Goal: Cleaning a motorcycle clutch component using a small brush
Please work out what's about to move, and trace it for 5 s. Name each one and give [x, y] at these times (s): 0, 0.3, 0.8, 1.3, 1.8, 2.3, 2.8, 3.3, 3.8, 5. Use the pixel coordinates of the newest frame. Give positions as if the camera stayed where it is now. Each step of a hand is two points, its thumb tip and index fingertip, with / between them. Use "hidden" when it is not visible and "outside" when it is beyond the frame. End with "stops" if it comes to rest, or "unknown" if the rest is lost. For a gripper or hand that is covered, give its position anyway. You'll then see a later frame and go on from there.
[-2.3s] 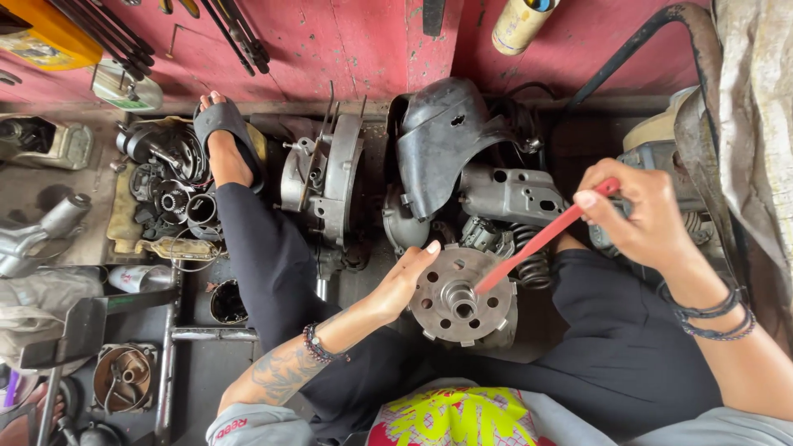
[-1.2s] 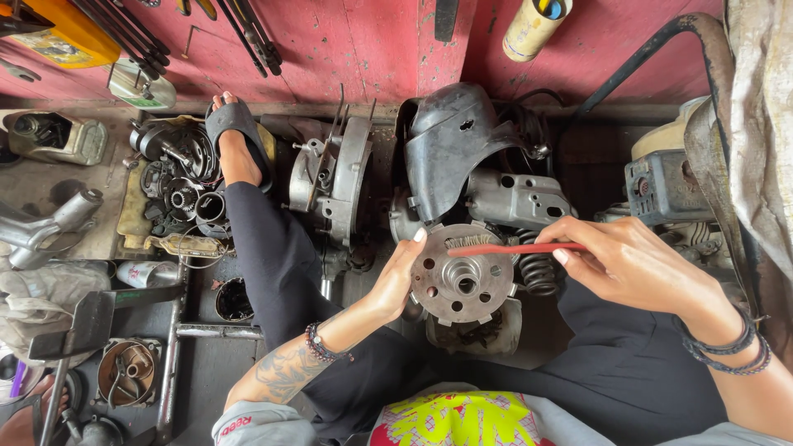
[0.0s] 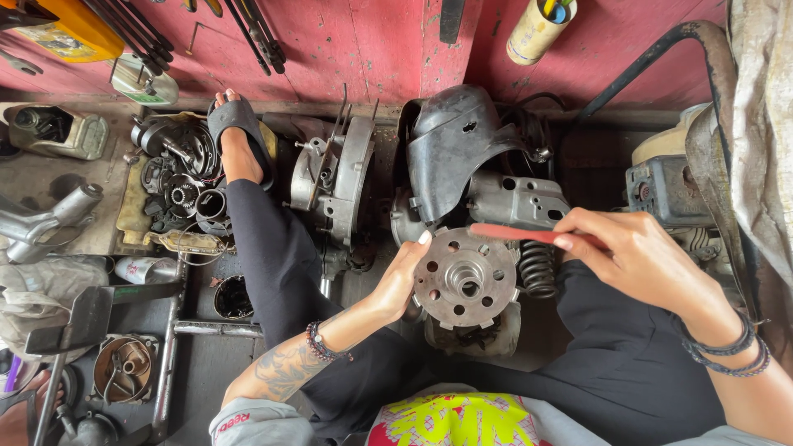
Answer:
round metal clutch basket: [465, 279] [464, 280] [460, 274] [455, 270] [458, 270] [461, 259] [475, 294] [485, 312] [481, 310] [480, 308]
small red brush: [535, 235] [536, 237] [537, 237] [531, 242] [533, 236] [526, 278] [537, 237] [520, 250] [520, 246] [506, 255]
left hand: [421, 238]/[436, 253] [421, 236]/[438, 252] [415, 233]/[435, 245] [411, 230]/[424, 247] [412, 228]/[435, 242] [410, 224]/[439, 227] [432, 241]/[466, 259] [442, 255]/[474, 280] [440, 250]/[468, 277] [450, 249]/[451, 260]
right hand: [565, 244]/[562, 235] [566, 247]/[563, 237] [569, 249]/[566, 237] [557, 254]/[560, 243] [560, 250]/[563, 239] [548, 281]/[553, 277] [566, 241]/[566, 230] [537, 246]/[540, 237] [537, 236]/[541, 234] [514, 246]/[526, 241]

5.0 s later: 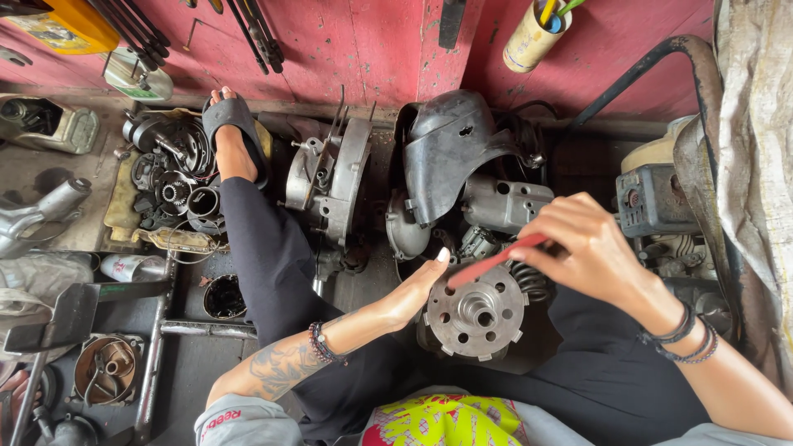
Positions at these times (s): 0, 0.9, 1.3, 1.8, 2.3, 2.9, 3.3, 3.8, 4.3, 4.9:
left hand: [447, 251]/[446, 261] [439, 251]/[446, 251] [447, 241]/[443, 251] [455, 240]/[463, 255] [434, 246]/[455, 251] [450, 239]/[467, 259] [445, 241]/[459, 258] [441, 243]/[455, 258] stops
right hand: [511, 248]/[523, 244] [524, 246]/[537, 241] [511, 260]/[526, 260] [524, 241]/[542, 241] [518, 260]/[535, 253] [524, 245]/[542, 245] [525, 249]/[543, 248] [522, 259]/[543, 258] [518, 266]/[538, 263] [522, 266]/[535, 266]

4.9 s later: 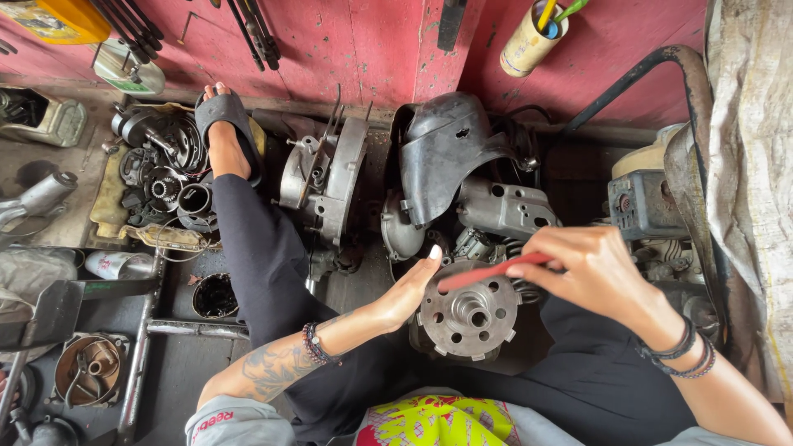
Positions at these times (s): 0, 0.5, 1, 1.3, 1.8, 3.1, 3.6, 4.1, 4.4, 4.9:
round metal clutch basket: [468, 310] [474, 302] [467, 302] [463, 303] [466, 298] [455, 282] [452, 275] [458, 265] stops
small red brush: [498, 269] [502, 259] [517, 249] [517, 254] [518, 248] [530, 241] [521, 286] [521, 270] [522, 264] [519, 273]
left hand: [435, 243]/[447, 256] [433, 243]/[445, 255] [427, 242]/[440, 252] [426, 240]/[439, 251] [425, 240]/[437, 249] [410, 232]/[437, 243] [402, 227]/[432, 233] [411, 235]/[430, 248] [414, 235]/[437, 242] [411, 233]/[430, 244]
right hand: [517, 266]/[531, 267] [520, 256]/[541, 254] [538, 251]/[555, 247] [538, 255]/[556, 253] [537, 250]/[554, 250] [551, 245]/[566, 244] [539, 287]/[561, 279] [541, 267]/[563, 267] [542, 263]/[563, 261] [537, 272]/[561, 271]

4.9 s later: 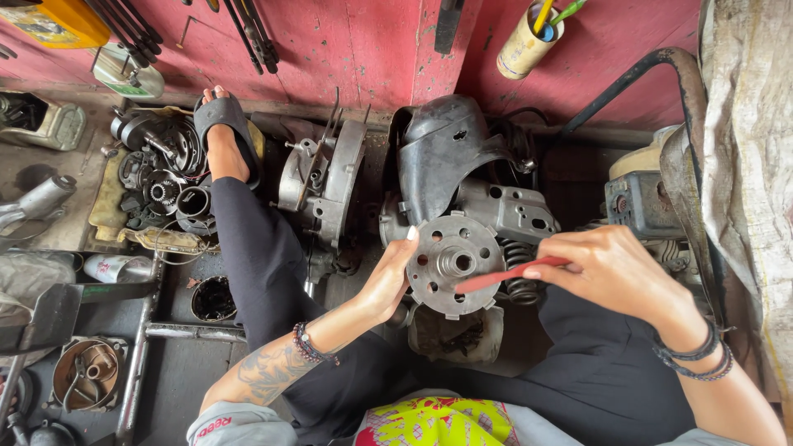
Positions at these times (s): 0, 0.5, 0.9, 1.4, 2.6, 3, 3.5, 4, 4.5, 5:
round metal clutch basket: [455, 264] [457, 265] [456, 262] [453, 256] [454, 264] [452, 263] [453, 276] [466, 303] [452, 261] [458, 266]
small red brush: [514, 273] [503, 279] [504, 277] [513, 274] [524, 285] [530, 271] [537, 253] [507, 262] [527, 254] [507, 287]
left hand: [409, 234]/[427, 245] [413, 235]/[428, 245] [424, 228]/[432, 238] [407, 231]/[425, 242] [409, 228]/[436, 239] [405, 227]/[433, 238] [411, 236]/[425, 254] [434, 256]/[451, 274] [405, 226]/[438, 237] [412, 232]/[435, 242]
right hand: [532, 272]/[556, 271] [523, 276]/[545, 276] [513, 270]/[530, 273] [527, 271]/[544, 270] [531, 282]/[546, 281] [543, 270]/[554, 267] [550, 253]/[562, 252] [517, 255]/[529, 263] [536, 252]/[554, 254] [518, 285]/[535, 280]

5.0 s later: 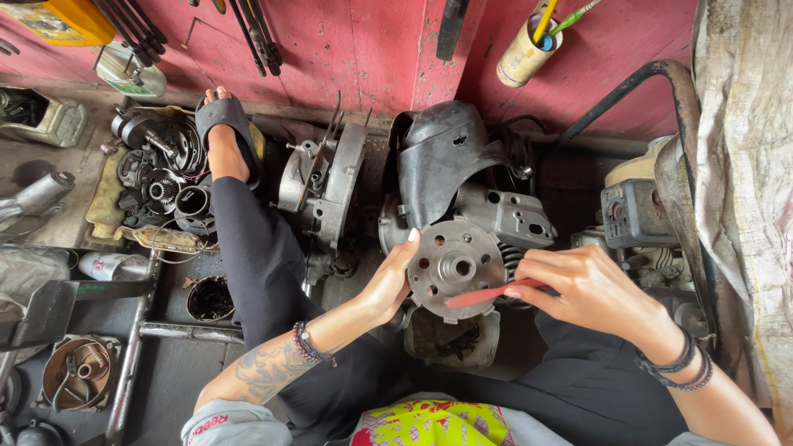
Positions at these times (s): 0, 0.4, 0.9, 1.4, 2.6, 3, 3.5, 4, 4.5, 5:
round metal clutch basket: [456, 269] [453, 281] [461, 296] [451, 274] [462, 298] stops
small red brush: [504, 290] [528, 254] [507, 262] [523, 276] [517, 257] [508, 277] [522, 257] [519, 261] [515, 262] [521, 259]
left hand: [411, 234]/[433, 245] [422, 238]/[449, 256] [452, 237]/[457, 258] [415, 233]/[443, 246] [429, 251]/[448, 270] [428, 249]/[437, 266] [428, 246]/[453, 272] [430, 248]/[454, 275] [425, 246]/[443, 268] [428, 247]/[454, 276]
right hand: [515, 288]/[532, 283] [542, 255]/[556, 255] [516, 257]/[528, 263] [533, 277]/[547, 273] [530, 260]/[541, 259] [516, 278]/[532, 275] [535, 260]/[549, 258] stops

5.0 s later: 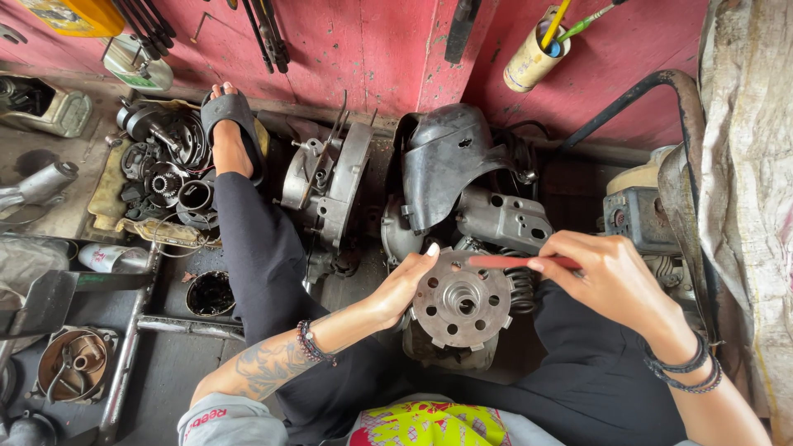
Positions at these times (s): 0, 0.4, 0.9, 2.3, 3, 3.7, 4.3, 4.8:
small red brush: [527, 261] [532, 257] [516, 275] [526, 255] [518, 268] [521, 263] [525, 257] [516, 270]
left hand: [434, 248]/[458, 277] [432, 246]/[458, 273] [431, 248]/[456, 272] [430, 246]/[456, 266] [428, 246]/[436, 261] [427, 245]/[438, 264] [430, 244]/[453, 265] [429, 246]/[436, 262]
right hand: [538, 266]/[550, 263] [547, 262]/[555, 257] [531, 281]/[537, 275] [541, 259]/[544, 255] [534, 273]/[538, 266] [536, 268]/[539, 262] [542, 263]/[543, 257] [532, 275]/[533, 268]

